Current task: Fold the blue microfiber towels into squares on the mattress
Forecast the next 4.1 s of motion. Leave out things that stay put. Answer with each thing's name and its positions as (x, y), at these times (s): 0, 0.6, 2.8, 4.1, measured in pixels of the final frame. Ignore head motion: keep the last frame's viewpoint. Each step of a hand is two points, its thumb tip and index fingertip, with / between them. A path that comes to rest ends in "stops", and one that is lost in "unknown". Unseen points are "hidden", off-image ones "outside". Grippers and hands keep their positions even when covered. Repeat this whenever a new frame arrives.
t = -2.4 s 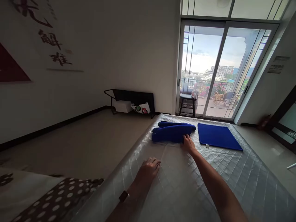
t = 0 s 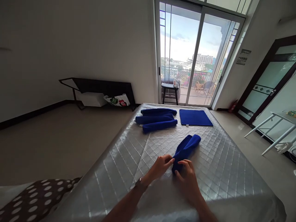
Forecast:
blue microfiber towel: (186, 152) (187, 152) (185, 154) (177, 161)
left hand: (174, 158)/(172, 163) (172, 160)/(177, 159) (111, 111)/(108, 114) unknown
right hand: (177, 170)/(178, 162) (182, 168)/(182, 160) (239, 132)/(239, 135) (225, 156)/(223, 159)

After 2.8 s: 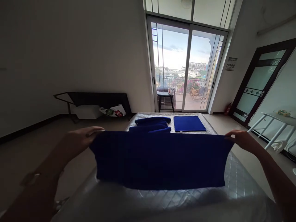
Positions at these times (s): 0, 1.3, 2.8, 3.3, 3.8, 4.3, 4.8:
blue microfiber towel: (162, 160) (168, 170) stops
right hand: (223, 135)/(225, 138) (217, 159)/(215, 162) (157, 155)/(158, 148) (203, 143)/(205, 139) (198, 141)/(200, 138) (173, 150)/(174, 143) (204, 143)/(206, 139)

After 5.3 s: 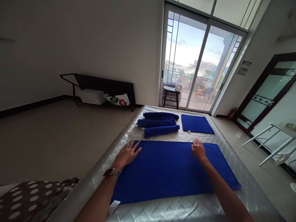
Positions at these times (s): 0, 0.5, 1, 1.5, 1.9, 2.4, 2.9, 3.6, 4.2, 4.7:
left hand: (140, 148)/(139, 140) (140, 148)/(138, 141) (139, 148)/(138, 141) (140, 147)/(139, 141) (139, 148)/(138, 141) (139, 148)/(138, 141) (139, 148)/(138, 141) (136, 147)/(137, 141) (147, 173)/(149, 160) (127, 161)/(126, 153)
right hand: (192, 145)/(193, 139) (192, 148)/(192, 142) (211, 147)/(214, 143) (171, 163)/(174, 152) (216, 169)/(220, 160) (198, 158)/(198, 150) (200, 148)/(201, 143) (212, 148)/(214, 143) stops

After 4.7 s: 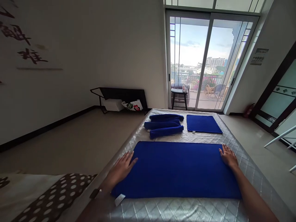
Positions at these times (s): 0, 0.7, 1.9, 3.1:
left hand: (135, 160)/(135, 153) (147, 146)/(146, 140) stops
right hand: (220, 149)/(222, 144) (203, 145)/(204, 139) (218, 147)/(221, 142) (205, 149)/(207, 144)

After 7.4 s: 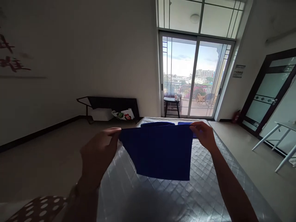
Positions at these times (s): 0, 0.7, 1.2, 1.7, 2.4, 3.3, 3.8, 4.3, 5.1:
blue microfiber towel: (162, 151) (171, 160) (182, 175) (174, 164) (168, 175) (168, 170) (165, 173) (167, 145) (169, 171)
left hand: (119, 130)/(120, 130) (134, 139)/(138, 139) (146, 149)/(149, 150) (145, 170)/(147, 167) (129, 202)/(134, 199) (130, 187)/(135, 183) (119, 161)/(119, 159) (136, 127)/(135, 127) (135, 202)/(138, 201)
right hand: (189, 126)/(189, 126) (211, 142)/(211, 143) (224, 141)/(225, 140) (169, 129)/(168, 127) (200, 208)/(193, 200) (201, 199)/(195, 193) (215, 162)/(210, 156) (203, 132)/(200, 129) (205, 193)/(197, 194)

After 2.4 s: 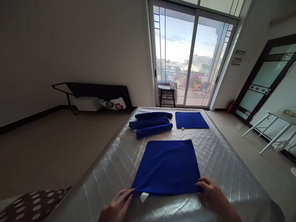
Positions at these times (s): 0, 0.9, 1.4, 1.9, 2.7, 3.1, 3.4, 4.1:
blue microfiber towel: (168, 165) (169, 162) (170, 169) (170, 139) (170, 162) stops
left hand: (131, 194)/(135, 190) (130, 182)/(135, 176) (115, 159)/(115, 156) (132, 120)/(129, 119) (137, 194)/(140, 192) (132, 197)/(138, 194) (169, 173)/(175, 167) (150, 179)/(151, 166)
right hand: (201, 192)/(194, 186) (202, 186)/(197, 181) (223, 156)/(217, 150) (208, 124)/(204, 121) (206, 180)/(198, 181) (205, 183)/(197, 184) (191, 166)/(189, 158) (188, 167)/(190, 157)

